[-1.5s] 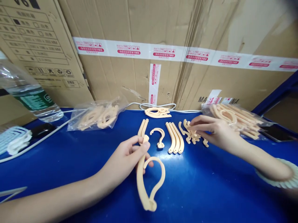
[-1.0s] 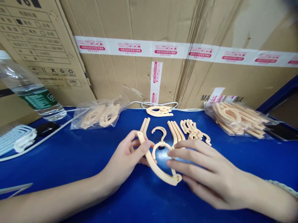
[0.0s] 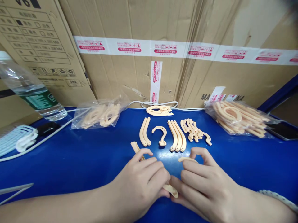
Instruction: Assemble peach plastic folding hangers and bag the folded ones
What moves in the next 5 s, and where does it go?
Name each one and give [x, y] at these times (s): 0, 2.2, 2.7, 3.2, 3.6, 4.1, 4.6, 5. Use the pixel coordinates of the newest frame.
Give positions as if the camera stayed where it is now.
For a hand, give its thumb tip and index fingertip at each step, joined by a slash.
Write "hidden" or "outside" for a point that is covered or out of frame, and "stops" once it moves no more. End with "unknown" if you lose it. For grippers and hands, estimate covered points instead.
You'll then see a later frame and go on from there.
peach hanger arm: [151, 170] [132, 133] [137, 126] [140, 129] stops
peach hanger hook: [186, 162] [160, 133] stops
right hand: [175, 188]/[182, 193] [169, 134]/[158, 128] [196, 137]/[187, 127] [182, 163]/[168, 149] [198, 144]/[184, 129] [196, 147]/[189, 127] [168, 115]/[165, 107] [160, 111]/[160, 106]

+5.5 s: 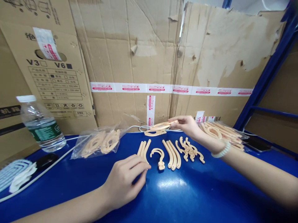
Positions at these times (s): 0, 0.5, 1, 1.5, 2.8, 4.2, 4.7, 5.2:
peach folding hanger body: [161, 126] [161, 195] [145, 173] [152, 204] [151, 206] [157, 190] [153, 190] [154, 190]
peach hanger arm: hidden [171, 205] [170, 183] hidden hidden [187, 171] [203, 165] [178, 153]
peach hanger hook: hidden [164, 200] [152, 166] hidden hidden [166, 186] [161, 184] [164, 186]
peach hanger clip extension: hidden hidden [184, 166] [184, 160] [197, 139] [192, 152] stops
left hand: [145, 167]/[152, 167] [164, 188]/[171, 181] [149, 160]/[149, 151] [165, 183]/[169, 183] [163, 171]/[165, 180] [162, 177]/[165, 182] [158, 172]/[161, 179] [159, 173]/[163, 177]
right hand: [167, 124]/[167, 122] [172, 180]/[166, 162] [178, 168]/[179, 172] [175, 177]/[177, 172] [197, 144]/[195, 141] [180, 197]/[180, 206] [190, 187]/[188, 194] [186, 157]/[182, 164]

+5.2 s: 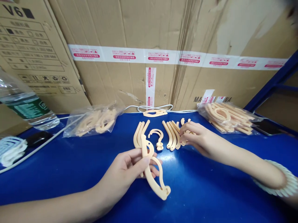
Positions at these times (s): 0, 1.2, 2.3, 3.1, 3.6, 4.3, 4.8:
peach folding hanger body: [149, 173] [150, 172] [147, 166] [144, 172] [141, 172] [148, 167] [152, 166]
peach hanger hook: [160, 168] [161, 159] [143, 183] [140, 201] [159, 176] [161, 154] [178, 163]
peach hanger clip extension: [147, 150] [150, 150] [180, 177] [174, 186] [193, 126] [191, 132] [191, 132]
left hand: [155, 155]/[159, 158] [158, 160]/[160, 156] [152, 165]/[158, 157] [155, 167]/[149, 177] [156, 153]/[157, 150] [154, 151]/[147, 147] [151, 159]/[149, 135]
right hand: [187, 139]/[182, 145] [176, 187]/[163, 181] [168, 167]/[166, 175] [173, 183]/[170, 196] [198, 127]/[189, 131] [176, 189]/[162, 172] [173, 193]/[167, 177]

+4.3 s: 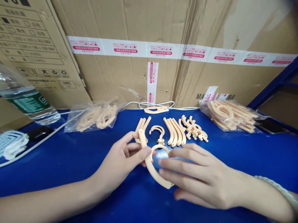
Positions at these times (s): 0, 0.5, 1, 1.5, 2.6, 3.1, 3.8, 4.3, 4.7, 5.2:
peach hanger hook: [160, 131] [160, 131] [160, 131] [160, 131] [160, 131] [160, 131] [160, 131] [160, 131] [160, 131] [155, 127]
peach folding hanger body: [149, 162] [153, 162] [148, 168] [136, 159] [132, 134] [136, 130] [129, 121] stops
peach hanger hook: [163, 150] [180, 159] [182, 158] [185, 168] [178, 132] [161, 132] [160, 132] [160, 132] [160, 132] [156, 129]
left hand: [155, 147]/[148, 143] [152, 155]/[151, 131] [165, 183]/[160, 187] [159, 186]/[156, 194] [134, 146]/[138, 144] [138, 150]/[148, 142] [146, 168]/[156, 142] [145, 167]/[153, 136] [147, 157]/[149, 131] [146, 159]/[148, 132]
right hand: [178, 184]/[164, 168] [175, 189]/[169, 172] [172, 196]/[173, 189] [173, 186]/[178, 182] [178, 148]/[175, 145] [159, 143]/[157, 141] [171, 143]/[168, 141] [193, 143]/[185, 136] [191, 130]/[186, 127] [156, 144]/[152, 140]

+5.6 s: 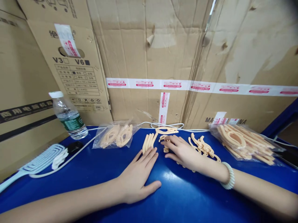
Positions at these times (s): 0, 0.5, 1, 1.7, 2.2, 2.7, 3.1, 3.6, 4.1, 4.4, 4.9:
peach folding hanger body: [167, 130] [167, 130] [167, 130] [166, 129] [174, 127] [169, 179] [152, 158] [151, 199] [149, 214] [150, 213] [152, 185]
peach hanger arm: hidden hidden hidden hidden hidden [176, 185] [172, 167] hidden hidden hidden [160, 182]
peach hanger clip extension: hidden hidden hidden hidden hidden hidden [179, 142] [189, 163] [199, 207] [195, 212] [207, 130]
left hand: [159, 183]/[160, 155] [157, 181]/[161, 156] [153, 180]/[166, 174] [154, 179]/[165, 177] [152, 177]/[166, 176] [166, 173]/[165, 175] [151, 155]/[153, 160] [170, 179]/[167, 185] [169, 187]/[164, 202] [169, 187]/[164, 202] [165, 162]/[166, 171]
right hand: [166, 153]/[161, 146] [183, 166]/[176, 164] [180, 133]/[178, 133] [171, 132]/[171, 128] [179, 124]/[178, 124] [179, 166]/[174, 165] [184, 151]/[185, 154] [176, 172]/[177, 174] [180, 193]/[183, 207] [186, 206]/[180, 216] [205, 140]/[201, 139]

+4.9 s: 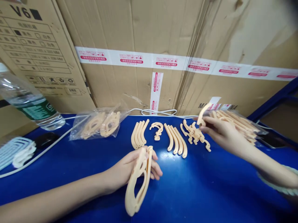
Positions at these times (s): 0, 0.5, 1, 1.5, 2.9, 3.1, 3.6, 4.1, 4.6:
peach folding hanger body: [138, 180] [144, 178] [150, 177] [146, 171] [151, 165] [151, 168] [151, 167] [147, 180] [145, 184]
peach hanger arm: [147, 177] [160, 173] [172, 163] [203, 165] [185, 140] stops
peach hanger clip extension: [202, 116] [196, 133] [193, 134] stops
peach hanger clip extension: hidden [142, 163] [148, 158] [143, 150] [151, 146] [160, 153] [184, 167] [184, 188] [171, 187]
left hand: [154, 153]/[156, 162] [157, 160]/[160, 153] [158, 159]/[161, 156] [153, 152]/[149, 168] [155, 160]/[155, 166] [156, 164]/[161, 167] [150, 164]/[161, 152] [155, 175]/[152, 174] [158, 175]/[150, 186]
right hand: [198, 127]/[194, 126] [193, 142]/[186, 134] [174, 190]/[167, 192] [182, 183]/[179, 186] [182, 181]/[166, 174] [180, 180]/[166, 160] [178, 156]/[173, 151] [169, 174]/[165, 186] [176, 188]/[171, 193]

